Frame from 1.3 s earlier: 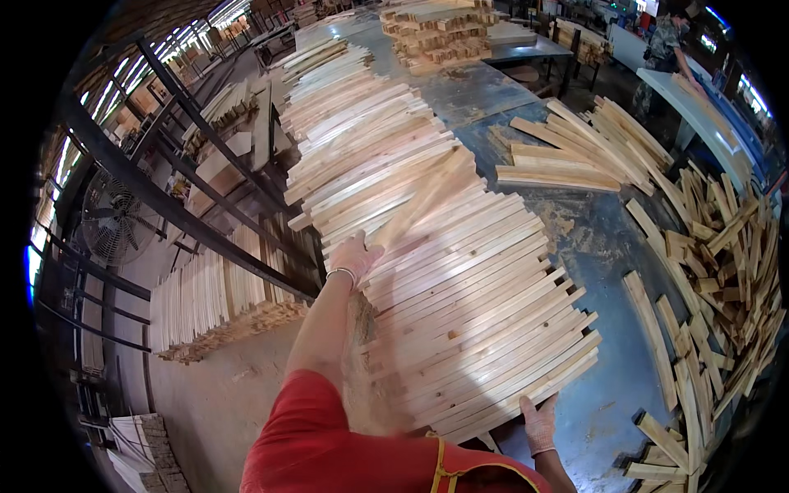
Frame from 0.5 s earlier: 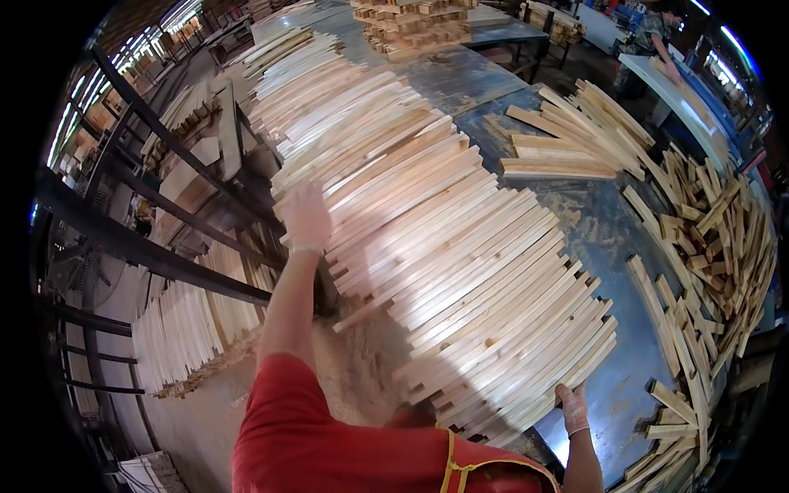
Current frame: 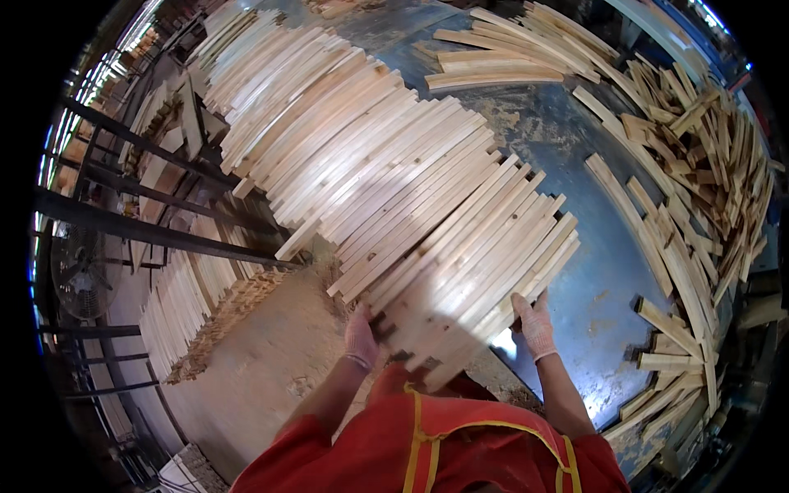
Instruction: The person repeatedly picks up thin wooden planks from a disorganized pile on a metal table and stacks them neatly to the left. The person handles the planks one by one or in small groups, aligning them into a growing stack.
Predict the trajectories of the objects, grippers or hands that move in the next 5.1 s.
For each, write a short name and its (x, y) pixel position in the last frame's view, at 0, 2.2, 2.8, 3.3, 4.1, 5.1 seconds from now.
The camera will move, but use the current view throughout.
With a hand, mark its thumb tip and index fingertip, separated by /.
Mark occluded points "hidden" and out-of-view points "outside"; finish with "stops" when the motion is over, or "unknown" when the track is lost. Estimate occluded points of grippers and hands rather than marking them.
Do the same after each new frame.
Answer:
bundle of wooden planks: (466, 274) (421, 201) (383, 187) (383, 187) hidden hidden
thin wooden plank: (632, 219) (632, 219) (605, 213) (490, 250) (361, 144) hidden
thin wooden plank: hidden hidden hidden hidden (598, 238) (572, 246)
left hand: (373, 301)/(386, 305) (365, 203)/(371, 179) (354, 197)/(359, 173) (424, 272)/(437, 255) (330, 188)/(328, 183) (493, 294)/(503, 254)
right hand: (520, 300)/(540, 293) (422, 173)/(426, 170) (611, 227)/(617, 211) (518, 223)/(511, 230) (408, 111)/(406, 114) (647, 335)/(655, 342)

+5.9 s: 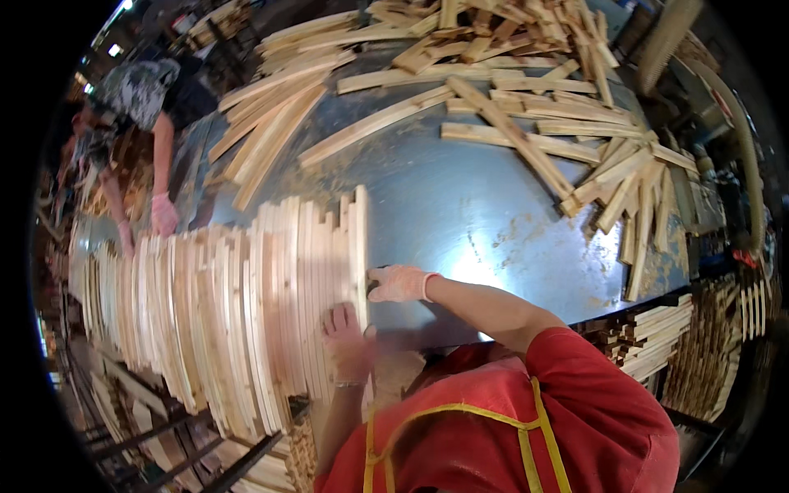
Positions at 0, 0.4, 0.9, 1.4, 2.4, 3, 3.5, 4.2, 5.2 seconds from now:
thin wooden plank: (510, 136) (507, 123) (483, 172) (415, 244) (356, 287) hidden hidden hidden hidden
thin wooden plank: (520, 141) (520, 141) (518, 146) (461, 226) (369, 279) hidden hidden hidden hidden
thin wooden plank: hidden hidden hidden hidden (611, 192) (625, 187) (597, 215) (410, 269) hidden
thin wooden plank: hidden hidden hidden (569, 147) (569, 147) (569, 147) (561, 165) (401, 269) hidden
thin wooden plank: hidden hidden hidden hidden hidden hidden hidden (580, 234) (525, 263)
thin wooden plank: hidden hidden hidden hidden hidden hidden hidden (617, 190) (585, 184)
left hand: (373, 328)/(346, 303) (407, 310)/(385, 278) (464, 256)/(439, 238) (427, 331)/(432, 314) (224, 417)/(207, 410) (439, 320)/(431, 286) (522, 288)/(524, 249) (421, 355)/(400, 328) (494, 322)/(482, 292)
right hand: (375, 288)/(380, 272) (539, 180)/(548, 163) (536, 161)/(531, 135) (461, 220)/(460, 218) (464, 285)/(475, 279) (571, 247)/(560, 227) (556, 172)/(546, 151) (409, 315)/(412, 295) (585, 196)/(579, 175)

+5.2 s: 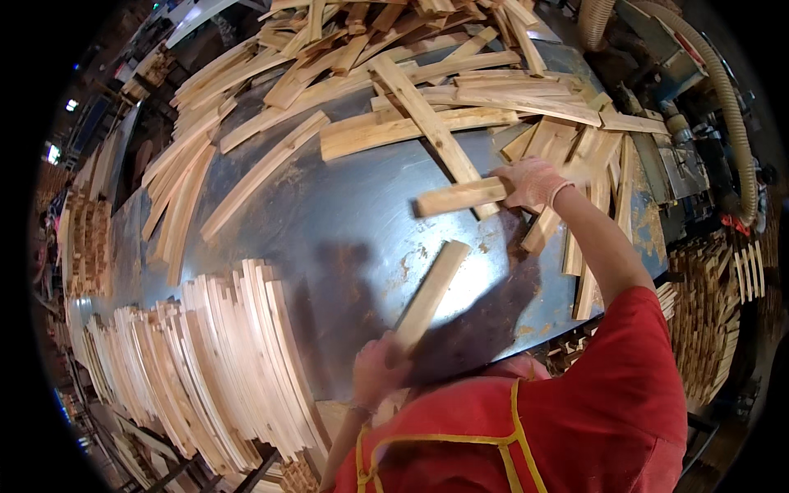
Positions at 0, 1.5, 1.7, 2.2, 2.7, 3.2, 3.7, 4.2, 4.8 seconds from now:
thin wooden plank: (427, 302) (301, 368) hidden hidden hidden hidden hidden hidden hidden
thin wooden plank: (496, 190) (314, 367) hidden hidden hidden hidden hidden hidden hidden
pair of wooden planks: (413, 128) (380, 216) (377, 265) (317, 341) (312, 347) (312, 347) (312, 347) hidden hidden
thin wooden plank: hidden (518, 217) (518, 217) (518, 217) (457, 259) (391, 295) (358, 328) hidden hidden
thin wooden plank: hidden hidden (382, 140) (382, 140) (382, 140) (459, 159) (357, 325) hidden hidden
thin wooden plank: hidden hidden hidden hidden hidden hidden (548, 212) (544, 231) (483, 247)
left hand: (405, 364)/(389, 335) (402, 302)/(370, 290) (393, 329)/(390, 324) (356, 402)/(329, 389) (405, 374)/(376, 343) (394, 353)/(367, 328) (374, 383)/(353, 364) (384, 393)/(359, 374) (438, 330)/(422, 296)
right hand: (502, 201)/(495, 173) (414, 310)/(421, 259) (409, 320)/(418, 280) (353, 391)/(352, 372) (444, 319)/(455, 282) (466, 174)/(454, 140) (353, 340)/(367, 325) (509, 237)/(522, 209) (585, 228)/(597, 215)

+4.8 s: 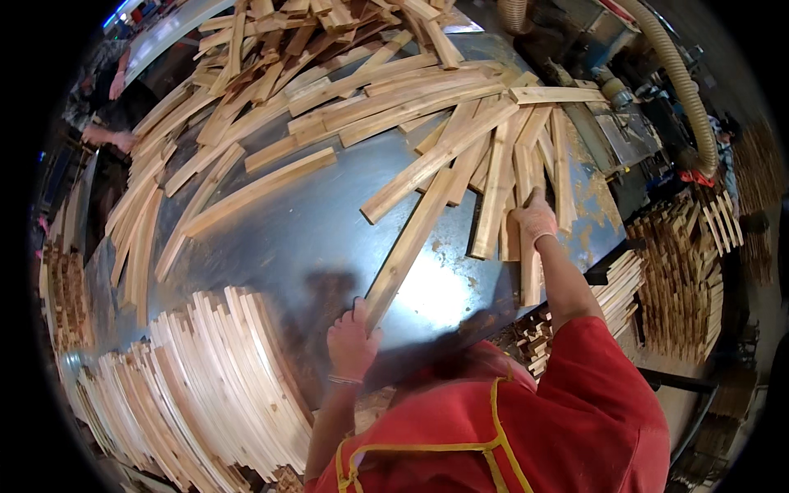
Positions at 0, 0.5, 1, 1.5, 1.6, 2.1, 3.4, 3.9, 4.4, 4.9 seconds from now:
thin wooden plank: (407, 249) (312, 337) (275, 370) hidden hidden hidden hidden hidden hidden hidden
thin wooden plank: (529, 228) (331, 336) (287, 361) hidden hidden hidden hidden hidden hidden hidden
thin wooden plank: (496, 185) (496, 185) (496, 185) (406, 290) (398, 304) (322, 341) (298, 366) hidden hidden hidden
thin wooden plank: (438, 160) (438, 160) (438, 160) (391, 190) (397, 185) (397, 185) (316, 299) (321, 332) (304, 335) hidden
thin wooden plank: hidden hidden (411, 118) (411, 118) (329, 145) (339, 231) (308, 357) hidden hidden hidden
thin wooden plank: (259, 191) (259, 191) (259, 191) (259, 191) (259, 191) (259, 191) (251, 226) (346, 315) (314, 332) hidden
thin wooden plank: hidden hidden hidden hidden hidden (433, 238) (433, 238) (433, 238) (479, 270) (382, 314)
left hand: (379, 337)/(357, 306) (352, 407)/(335, 392) (352, 408)/(327, 393) (403, 344)/(377, 313) (401, 343)/(379, 313) (356, 393)/(353, 381) (361, 355)/(352, 346) (364, 404)/(337, 393) (354, 396)/(324, 381) (407, 358)/(375, 334)
right hand: (519, 212)/(531, 196) (331, 328)/(334, 313) (438, 236)/(429, 209) (391, 220)/(376, 185) (390, 171)/(385, 137) (404, 288)/(400, 256) (318, 231)/(308, 195) (400, 404)/(402, 386) (465, 284)/(446, 249) (455, 155)/(437, 116)

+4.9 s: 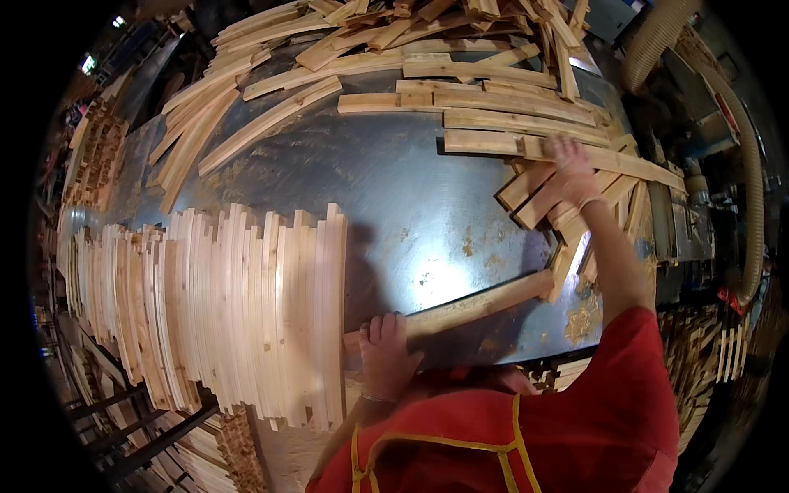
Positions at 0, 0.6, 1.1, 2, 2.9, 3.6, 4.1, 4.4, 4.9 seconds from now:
thin wooden plank: (454, 313) (391, 311) (329, 414) hidden hidden hidden hidden hidden hidden
pair of wooden planks: (528, 145) (461, 168) (397, 323) (353, 316) hidden hidden hidden hidden hidden
thin wooden plank: hidden hidden (581, 181) (582, 150) (450, 302) (398, 287) (403, 276) (282, 210) hidden
bundle of wooden planks: hidden hidden hidden hidden (342, 344) (370, 319) (381, 295) (297, 193) (233, 312)
left hand: (419, 354)/(399, 319) (396, 381)/(390, 367) (400, 394)/(392, 372) (367, 357)/(357, 343) (329, 402)/(298, 402) (357, 419)/(342, 406) (352, 310)/(321, 309) (269, 267)/(210, 249) (202, 339)/(188, 318)
right hand: (541, 183)/(540, 139) (480, 191)/(468, 142) (396, 322)/(410, 294) (584, 167)/(585, 136) (450, 233)/(449, 231) (401, 273)/(424, 239) (418, 285)/(422, 270) (380, 211)/(386, 165) (255, 314)/(251, 280)

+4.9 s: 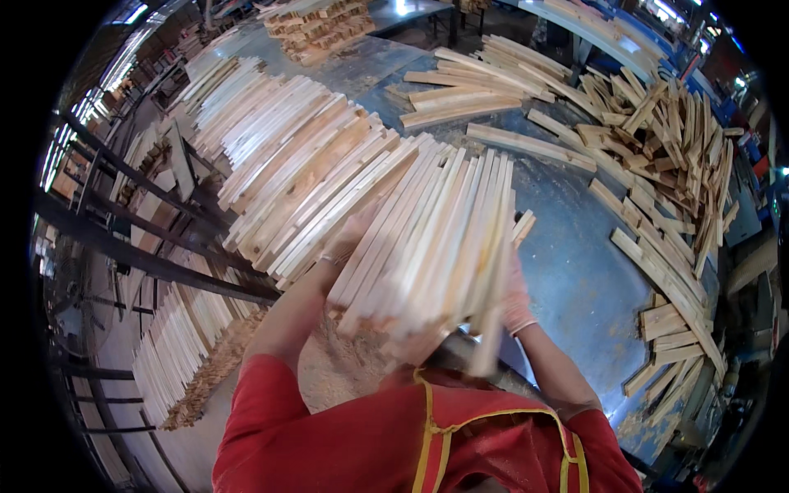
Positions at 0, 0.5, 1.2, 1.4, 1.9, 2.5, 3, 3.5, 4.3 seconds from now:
bundle of wooden planks: (432, 246) (422, 253) (410, 254) (410, 254) (410, 254) (410, 254) (410, 254) (410, 254) hidden
thin wooden plank: hidden (613, 230) (602, 236) (596, 235) (507, 286) (428, 241) (410, 254) hidden hidden
thin wooden plank: hidden hidden hidden hidden hidden hidden hidden (480, 225) (596, 217)
left hand: (384, 240)/(389, 214) (375, 236)/(383, 209) (421, 273)/(431, 251) (425, 270)/(432, 247) (347, 325)/(333, 309) (400, 292)/(396, 278) (419, 275)/(409, 264) (421, 218)/(416, 208) (407, 266)/(400, 241)
right hand: (493, 266)/(496, 241) (454, 264)/(463, 267) (638, 273)/(652, 251) (632, 286)/(637, 266) (501, 324)/(500, 323) (498, 187)/(503, 175) (486, 178)/(489, 168) (565, 182)/(525, 188) (556, 261)/(568, 250)

